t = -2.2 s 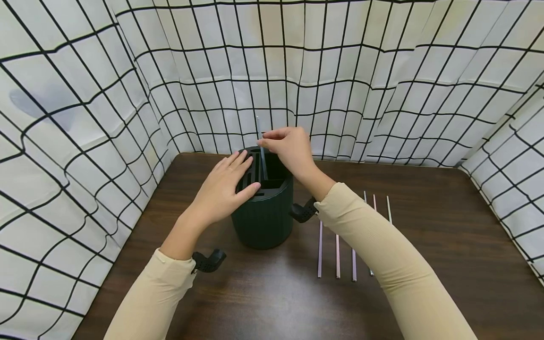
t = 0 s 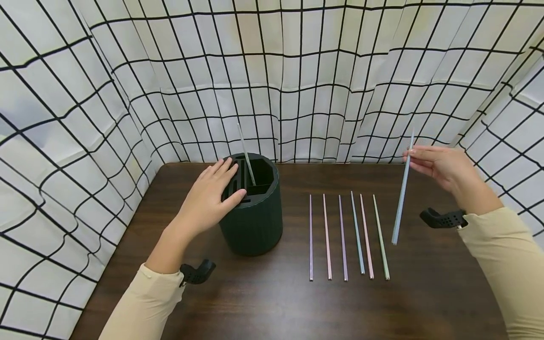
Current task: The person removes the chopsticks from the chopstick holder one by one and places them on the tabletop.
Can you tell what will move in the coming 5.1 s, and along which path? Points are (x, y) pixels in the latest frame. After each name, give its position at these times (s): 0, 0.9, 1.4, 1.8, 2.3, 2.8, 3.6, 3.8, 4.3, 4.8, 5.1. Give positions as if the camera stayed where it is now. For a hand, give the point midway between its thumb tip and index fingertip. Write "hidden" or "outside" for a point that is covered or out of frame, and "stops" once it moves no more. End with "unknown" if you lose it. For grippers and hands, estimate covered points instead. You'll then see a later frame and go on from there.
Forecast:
light blue chopstick: (404, 187) (402, 228) (396, 235) (396, 236) stops
pale green chopstick: (246, 155) (246, 155) (246, 155) (246, 155) (246, 155) (246, 155) (246, 155) (247, 154) (251, 146) (323, 91) (398, 103)
right hand: (394, 151) (383, 194) (376, 203) (375, 204) (347, 165) (289, 146) (235, 146) (233, 144) (238, 133) (324, 65) (403, 71)

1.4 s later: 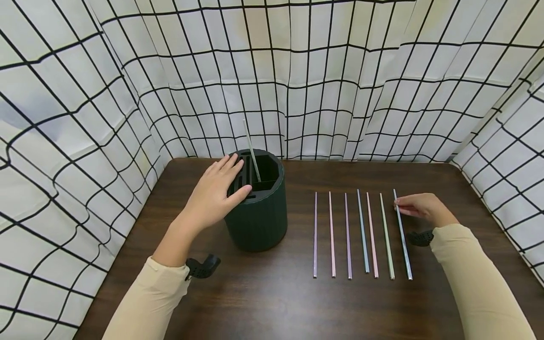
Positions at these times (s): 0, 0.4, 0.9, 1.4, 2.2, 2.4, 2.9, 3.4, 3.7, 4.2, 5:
pale green chopstick: (252, 151) (252, 151) (252, 151) (252, 151) (252, 151) (253, 151) (257, 142) (330, 87) (407, 100) (446, 169) hidden
right hand: (383, 202) (382, 202) (354, 163) (295, 143) (241, 143) (239, 140) (244, 129) (332, 60) (414, 66) (444, 132) unknown

